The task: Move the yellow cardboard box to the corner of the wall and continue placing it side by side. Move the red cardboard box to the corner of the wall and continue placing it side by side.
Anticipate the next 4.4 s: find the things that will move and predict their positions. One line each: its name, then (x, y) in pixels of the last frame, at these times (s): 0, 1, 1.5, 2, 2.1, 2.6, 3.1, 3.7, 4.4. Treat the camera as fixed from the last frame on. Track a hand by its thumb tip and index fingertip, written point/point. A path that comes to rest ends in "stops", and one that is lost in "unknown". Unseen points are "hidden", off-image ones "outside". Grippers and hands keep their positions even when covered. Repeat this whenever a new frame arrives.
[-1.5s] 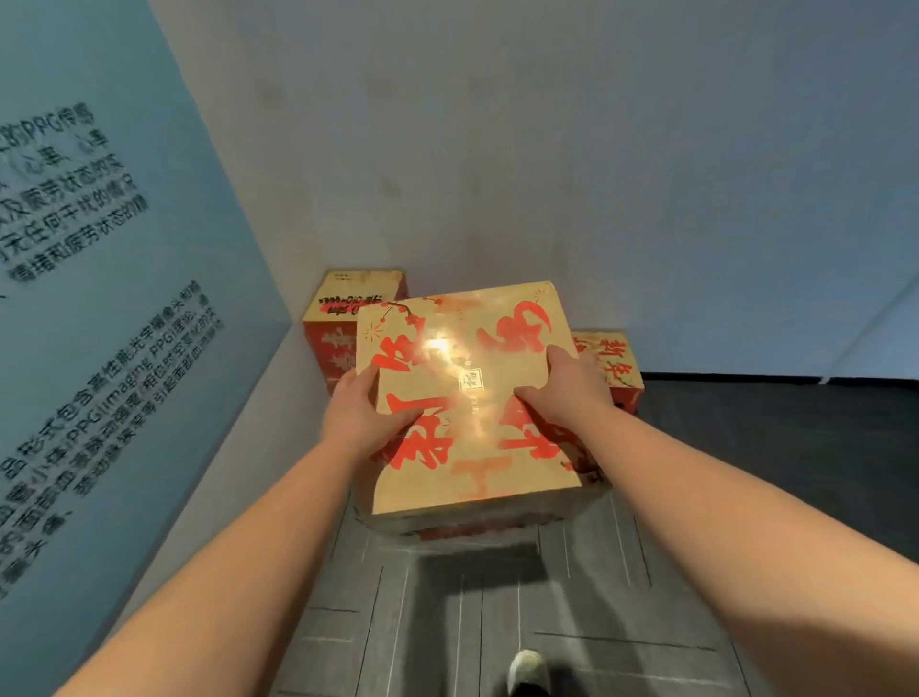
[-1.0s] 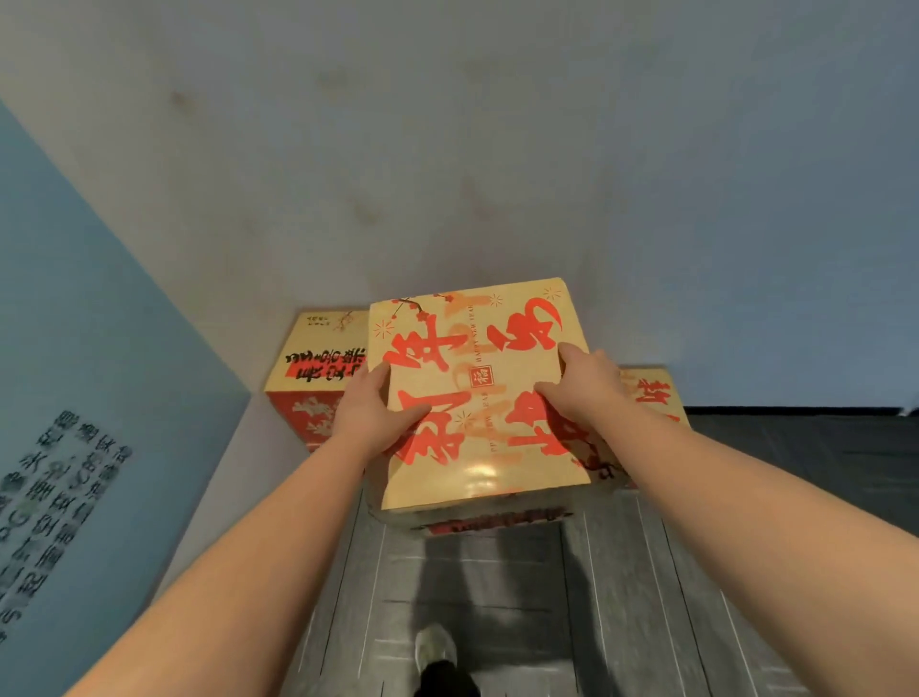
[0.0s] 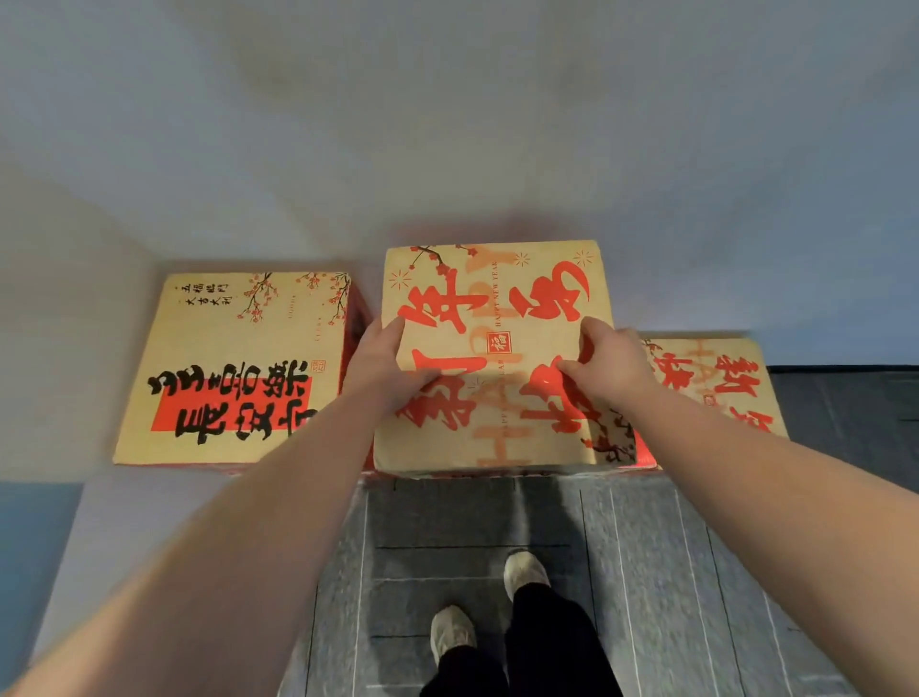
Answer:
yellow cardboard box with red characters: (497, 354) (480, 356) (468, 362) (451, 364) (451, 364) (437, 365) (436, 366) (429, 489) hidden
left hand: (439, 363)/(405, 316) (431, 363)/(403, 324) (418, 373)/(385, 330) (399, 376)/(372, 341) (398, 377)/(369, 340) (391, 377)/(355, 340) (377, 382)/(342, 346) (64, 537)/outside unknown
right hand: (553, 359)/(576, 341) (530, 359)/(547, 338) (517, 369)/(536, 344) (500, 374)/(519, 346) (500, 373)/(520, 345) (489, 375)/(509, 341) (484, 360)/(500, 340) (231, 412)/(262, 351) unknown

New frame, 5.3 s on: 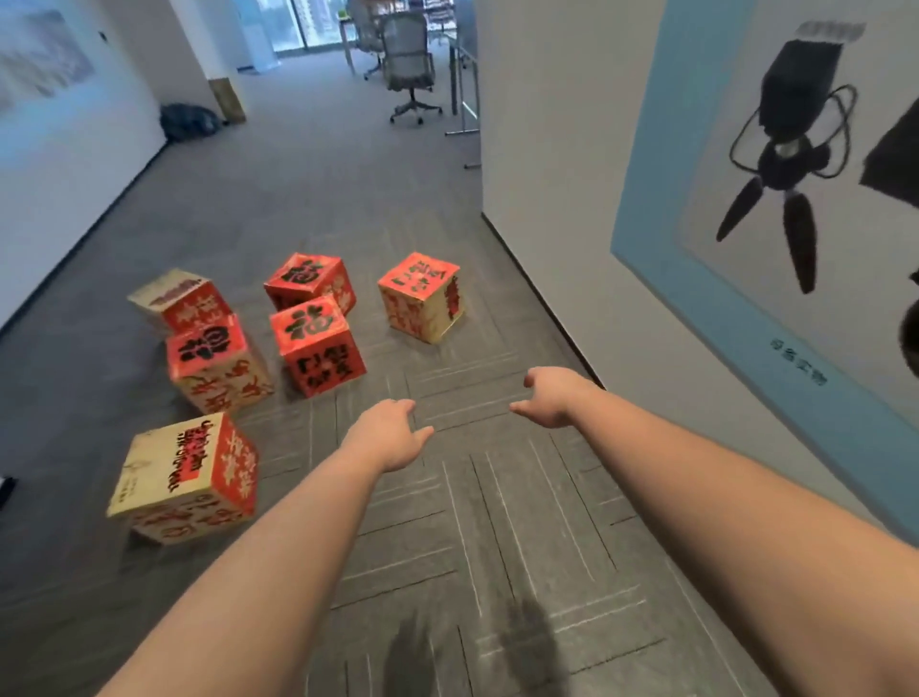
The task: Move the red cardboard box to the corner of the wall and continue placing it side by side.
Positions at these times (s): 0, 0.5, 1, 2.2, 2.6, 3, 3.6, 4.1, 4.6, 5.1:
red cardboard box with four black characters: (421, 295) (421, 295) (421, 295) (421, 295) (421, 295) (421, 295) (424, 294) (464, 268) (524, 244) (564, 324)
left hand: (432, 427)/(410, 401) (372, 269)/(362, 260) (366, 198)/(361, 196) (404, 220)/(406, 222) (401, 252)/(405, 251) (404, 267)/(408, 254) (406, 277)/(413, 264) (443, 241)/(462, 230) (492, 211)/(528, 195) (525, 258)/(585, 246)
right hand: (508, 403)/(526, 380) (417, 258)/(433, 250) (393, 200)/(405, 202) (422, 228)/(432, 231) (419, 261)/(432, 261) (419, 273)/(441, 267) (424, 282)/(444, 275) (454, 253)/(479, 251) (496, 222)/(526, 227) (507, 289)/(532, 317)

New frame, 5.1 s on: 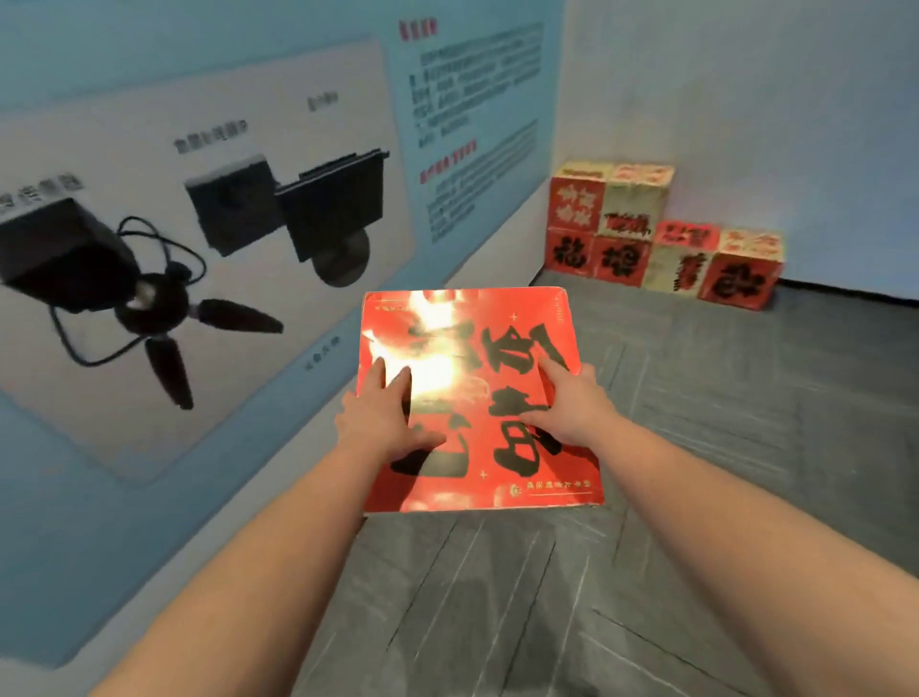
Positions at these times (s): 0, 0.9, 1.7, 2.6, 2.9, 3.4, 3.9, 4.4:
red cardboard box with four black characters: (475, 395) (712, 213) (787, 162) (752, 187) (727, 206) (710, 226) (707, 232) (703, 237)
left hand: (445, 435)/(412, 363) (696, 196)/(689, 165) (776, 128)/(767, 116) (756, 146)/(745, 141) (732, 164)/(722, 160) (716, 180)/(706, 176) stops
right hand: (511, 417)/(538, 358) (746, 194)/(776, 181) (814, 122)/(836, 118) (784, 144)/(796, 141) (759, 161)/(768, 159) (741, 180)/(750, 178) stops

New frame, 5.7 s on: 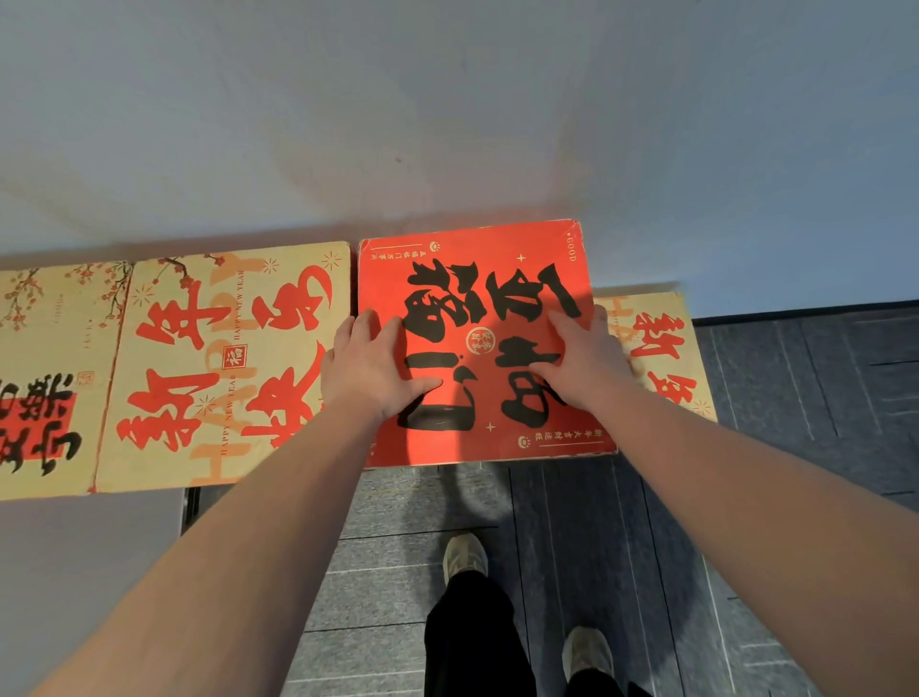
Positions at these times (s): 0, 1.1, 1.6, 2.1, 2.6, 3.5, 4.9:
red cardboard box with four black characters: (480, 342) (476, 341) (482, 342) (485, 405) stops
left hand: (439, 373)/(396, 310) (441, 380)/(400, 319) (448, 368)/(406, 305) (394, 393)/(296, 280) unknown
right hand: (528, 356)/(548, 305) (531, 358)/(548, 300) (537, 349)/(552, 299) (540, 348)/(548, 282) unknown

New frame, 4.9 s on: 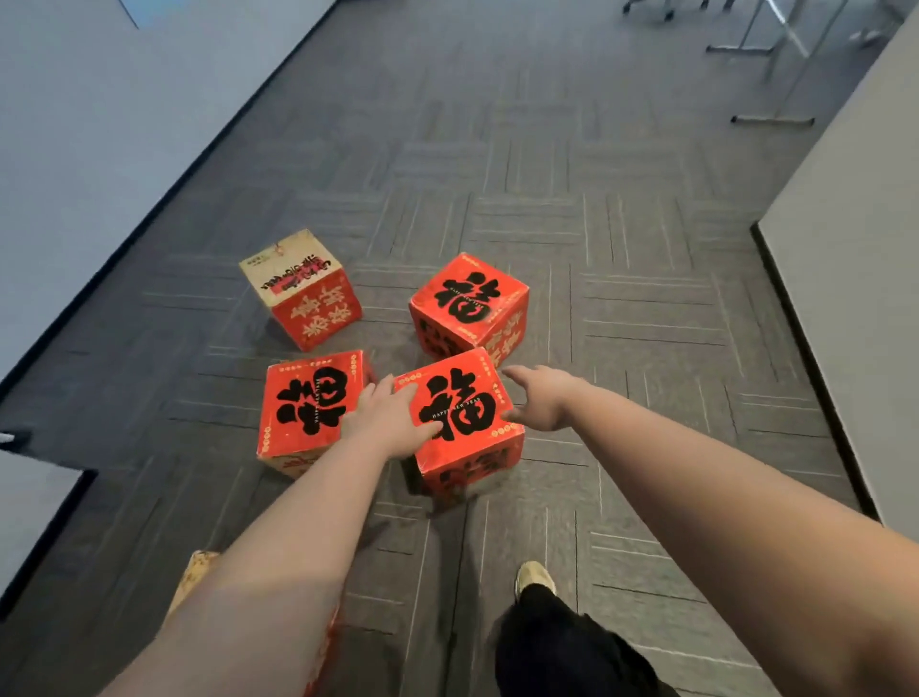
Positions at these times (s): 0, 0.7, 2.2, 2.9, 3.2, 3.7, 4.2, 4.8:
red cardboard box with large 福 character: (461, 417) (461, 417) (424, 389) outside hidden hidden hidden hidden
left hand: (443, 418)/(412, 374) (451, 412)/(424, 385) (404, 391)/(370, 376) outside unknown
right hand: (497, 413)/(505, 363) (484, 400)/(492, 365) (438, 369)/(445, 346) outside unknown

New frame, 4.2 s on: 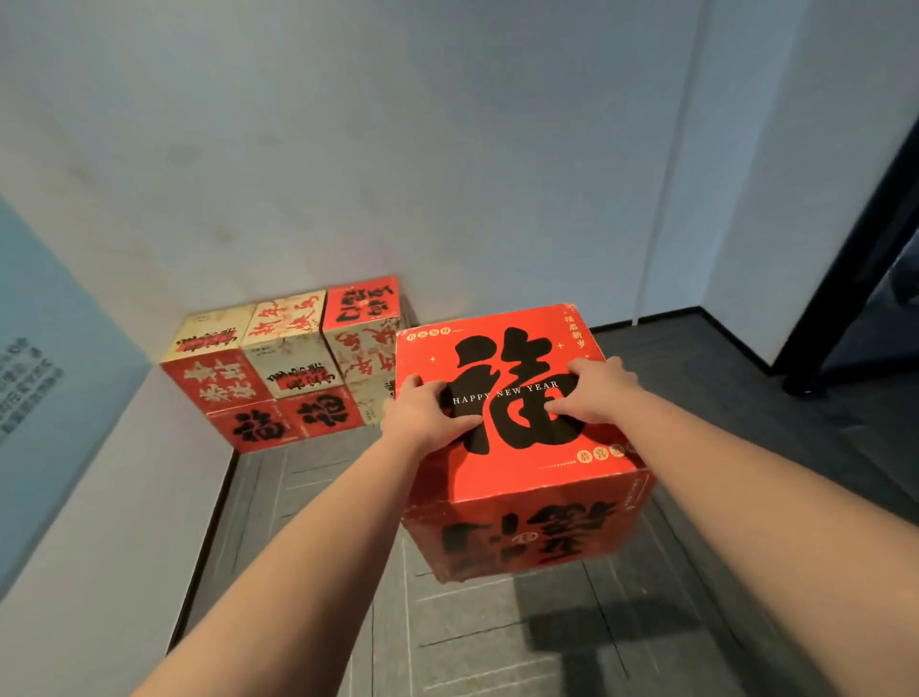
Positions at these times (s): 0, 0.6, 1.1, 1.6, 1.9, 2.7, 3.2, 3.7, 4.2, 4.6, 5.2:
red cardboard box with large 福 character: (511, 417) (481, 270) (470, 247) (447, 271) (442, 280) (439, 289) stops
left hand: (484, 413)/(453, 387) (464, 267)/(450, 258) (459, 248)/(448, 244) (438, 275)/(426, 270) (432, 285)/(422, 279) (429, 295)/(418, 287) (425, 295)/(414, 287) (422, 296)/(409, 287) (420, 298)/(407, 289) (420, 298)/(408, 289) (418, 289)/(408, 286)
right hand: (544, 402)/(572, 364) (498, 261)/(516, 251) (485, 244)/(496, 237) (460, 269)/(469, 264) (456, 279)/(464, 272) (454, 288)/(462, 279) (450, 291)/(461, 278) (448, 292)/(457, 280) (445, 294)/(454, 281) (445, 293)/(455, 281) (443, 286)/(449, 279)

